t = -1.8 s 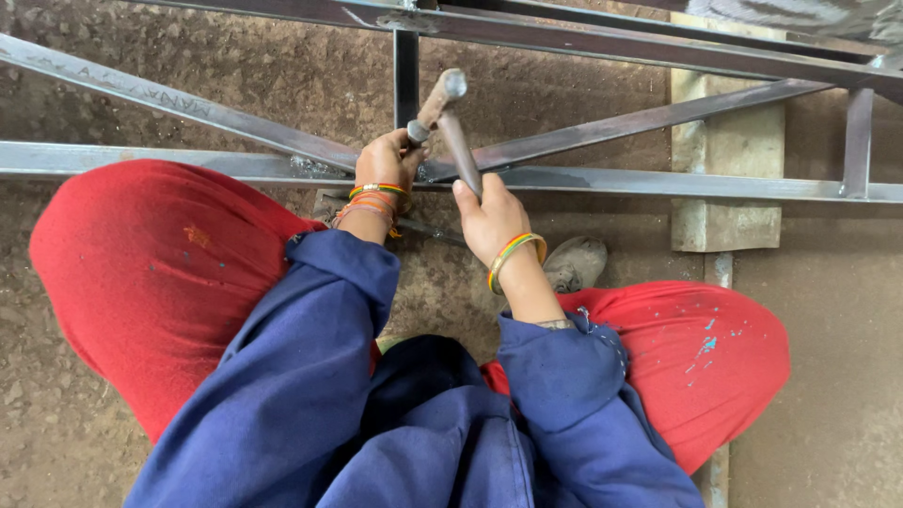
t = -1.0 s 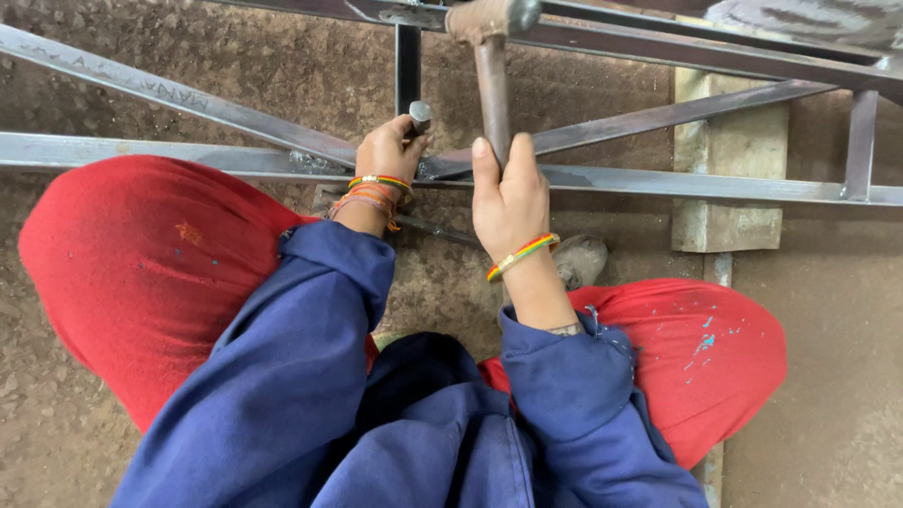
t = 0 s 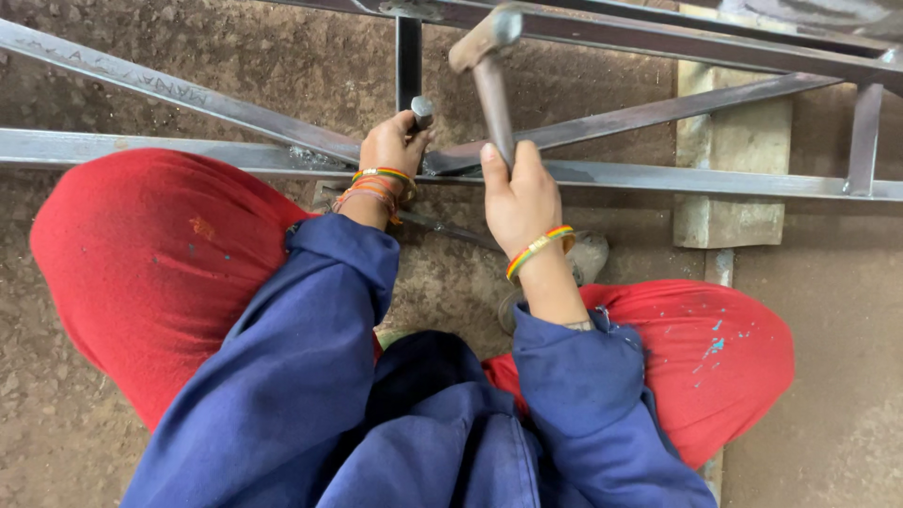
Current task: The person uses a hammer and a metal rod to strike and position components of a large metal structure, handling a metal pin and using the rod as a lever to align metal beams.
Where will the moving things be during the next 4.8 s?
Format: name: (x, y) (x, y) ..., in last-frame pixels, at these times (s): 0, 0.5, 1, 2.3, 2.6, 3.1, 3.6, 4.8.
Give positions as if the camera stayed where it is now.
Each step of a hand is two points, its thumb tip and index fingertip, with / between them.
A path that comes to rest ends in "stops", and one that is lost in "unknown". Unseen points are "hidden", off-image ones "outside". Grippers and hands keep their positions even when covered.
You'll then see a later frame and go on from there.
metal hammer: (495, 110) (510, 99) (509, 108) (471, 138) (460, 151) (507, 114) (452, 154) (477, 138)
short steel pin (chisel): (419, 117) (423, 131) (424, 131) (423, 129) (419, 134) (420, 130) (415, 138) (412, 122)
right hand: (489, 149)/(508, 166) (493, 156)/(514, 170) (498, 161)/(513, 182) (463, 164)/(484, 180) (458, 182)/(482, 191) (493, 158)/(506, 180) (450, 184)/(475, 196) (468, 169)/(487, 192)

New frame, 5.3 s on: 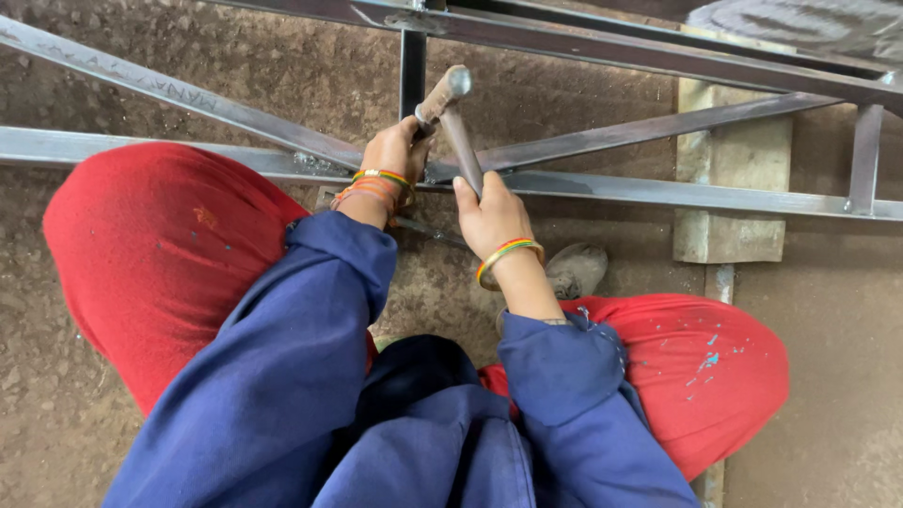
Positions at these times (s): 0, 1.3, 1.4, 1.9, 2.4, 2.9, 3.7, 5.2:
metal hammer: (461, 147) (520, 104) (506, 113) (462, 156) (544, 118) (470, 152) (507, 125) (496, 144)
right hand: (457, 173)/(481, 190) (506, 148)/(519, 176) (492, 157)/(508, 177) (459, 183)/(486, 196) (520, 158)/(524, 170) (470, 184)/(494, 196) (494, 167)/(505, 191) (487, 179)/(505, 201)

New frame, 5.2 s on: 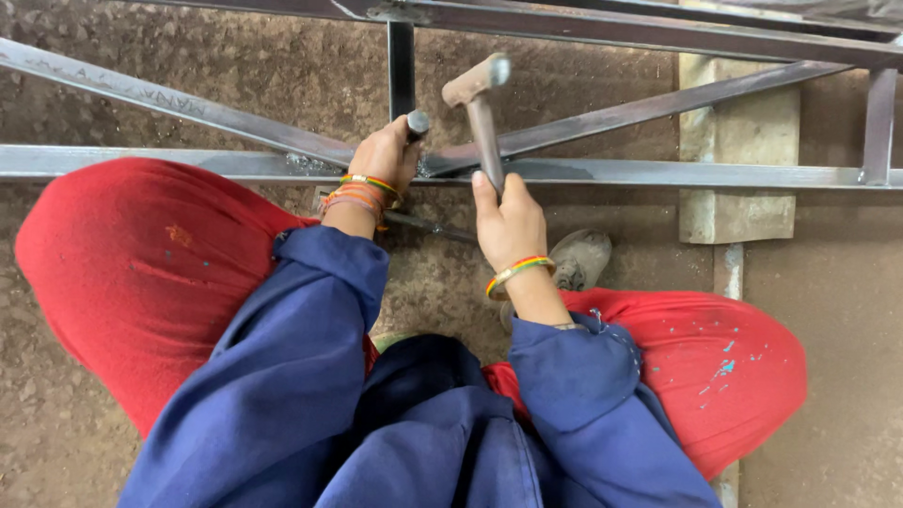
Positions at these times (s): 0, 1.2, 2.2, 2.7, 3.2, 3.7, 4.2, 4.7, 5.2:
metal hammer: (485, 141) (531, 144) (541, 160) (494, 193) (512, 188) (585, 167) (599, 169) (602, 170) (519, 203)
short steel pin (chisel): (415, 130) (408, 102) (441, 157) (436, 159) (435, 150) (451, 161) (466, 157) (465, 156) (451, 159)
left hand: (417, 144)/(414, 128) (412, 114)/(407, 101) (459, 162)/(473, 145) (457, 169)/(465, 159) (447, 158)/(453, 139) (465, 172)/(478, 156) (483, 162)/(499, 147) (483, 162)/(499, 149) (476, 159)/(485, 153)
right hand: (478, 177)/(498, 199) (516, 158)/(512, 185) (526, 173)/(520, 197) (482, 203)/(497, 225) (500, 203)/(499, 226) (571, 172)/(557, 199) (592, 174)/(571, 200) (592, 177)/(571, 201) (509, 207)/(506, 230)

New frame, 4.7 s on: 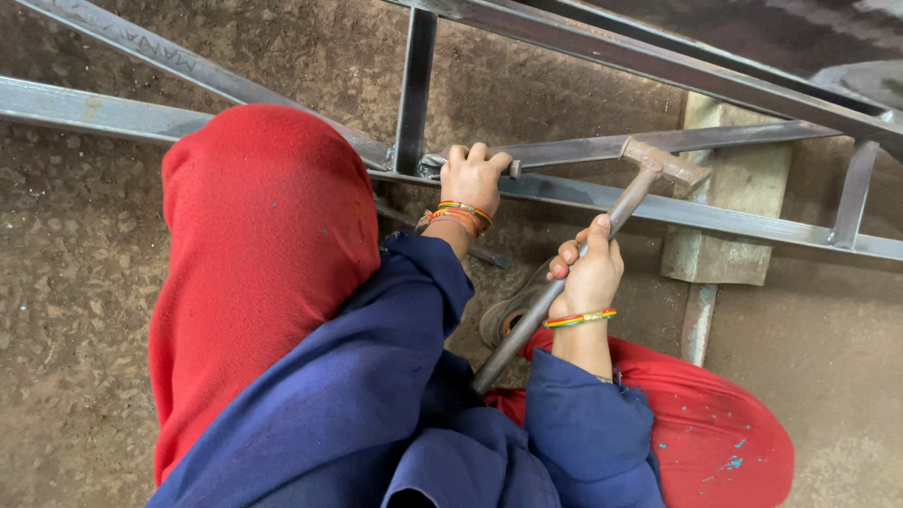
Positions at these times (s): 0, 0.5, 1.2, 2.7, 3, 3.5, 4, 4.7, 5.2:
metal hammer: (621, 212) (525, 226) (620, 224) (612, 228) (555, 226) (606, 232) (636, 238) (643, 235) (634, 228)
right hand: (609, 216)/(583, 237) (514, 229)/(508, 252) (606, 226)/(584, 244) (601, 226)/(578, 244) (555, 226)/(537, 248) (601, 230)/(576, 245) (625, 232)/(597, 245) (641, 236)/(612, 249) (631, 225)/(602, 240)

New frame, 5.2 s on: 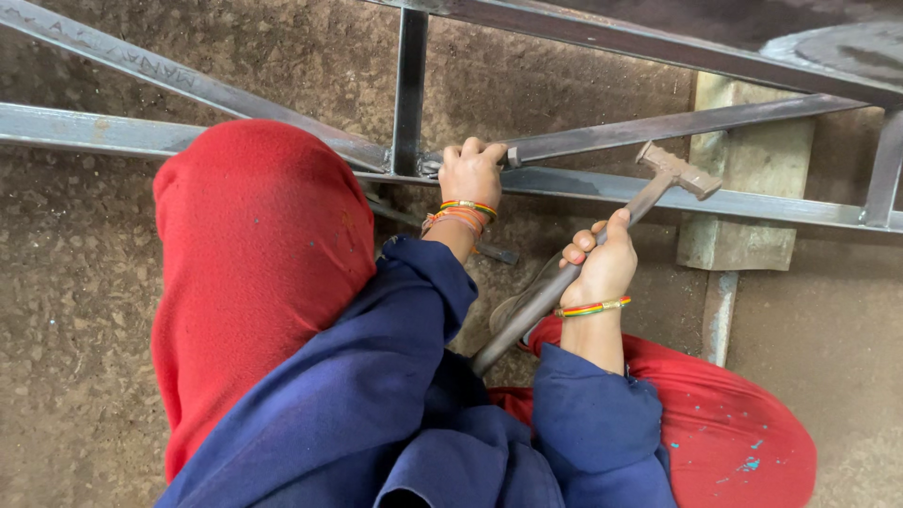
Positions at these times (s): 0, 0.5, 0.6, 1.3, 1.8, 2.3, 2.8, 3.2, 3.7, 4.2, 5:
metal hammer: (632, 214) (643, 207) (645, 206) (640, 205) (590, 201) (546, 205) (578, 203) (582, 204) (639, 207) (599, 208) (670, 209)
right hand: (629, 211)/(599, 229) (636, 210)/(605, 226) (636, 208)/(605, 226) (632, 207)/(603, 226) (572, 203)/(558, 226) (544, 208)/(533, 232) (574, 210)/(557, 232) (577, 211)/(560, 233) (618, 207)/(593, 224) (578, 207)/(565, 228) (665, 209)/(631, 222)

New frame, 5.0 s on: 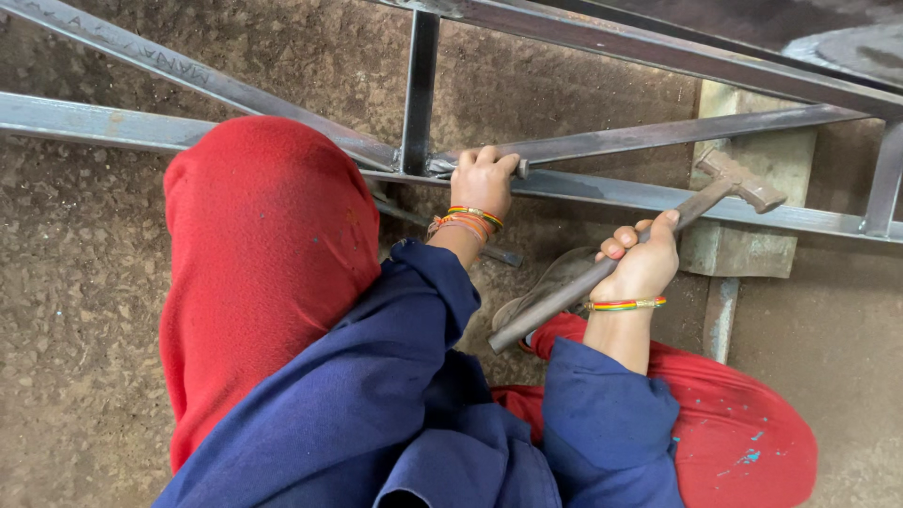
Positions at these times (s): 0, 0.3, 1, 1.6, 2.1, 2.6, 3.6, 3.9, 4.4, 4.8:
metal hammer: (684, 214) (691, 216) (677, 213) (657, 212) (660, 216) (648, 210) (647, 209) (641, 206) (561, 159) (544, 174)
short steel pin (chisel): (480, 167) (494, 164) (488, 169) (424, 126) (424, 116) (424, 126) (422, 121) (425, 128) (434, 138) (432, 141)
left hand: (501, 173)/(517, 158) (515, 178)/(532, 162) (495, 193)/(513, 182) (430, 137)/(427, 121) (429, 128)/(427, 112) (425, 139)/(425, 116) (431, 135)/(427, 117) (435, 142)/(423, 123) (442, 156)/(437, 141) (441, 158)/(439, 146)
right hand: (679, 215)/(644, 227) (684, 216)/(649, 228) (670, 213)/(636, 228) (647, 214)/(620, 230) (648, 214)/(623, 230) (637, 213)/(613, 229) (635, 209)/(612, 226) (628, 207)/(605, 226) (529, 202)/(535, 216) (513, 220)/(518, 227)

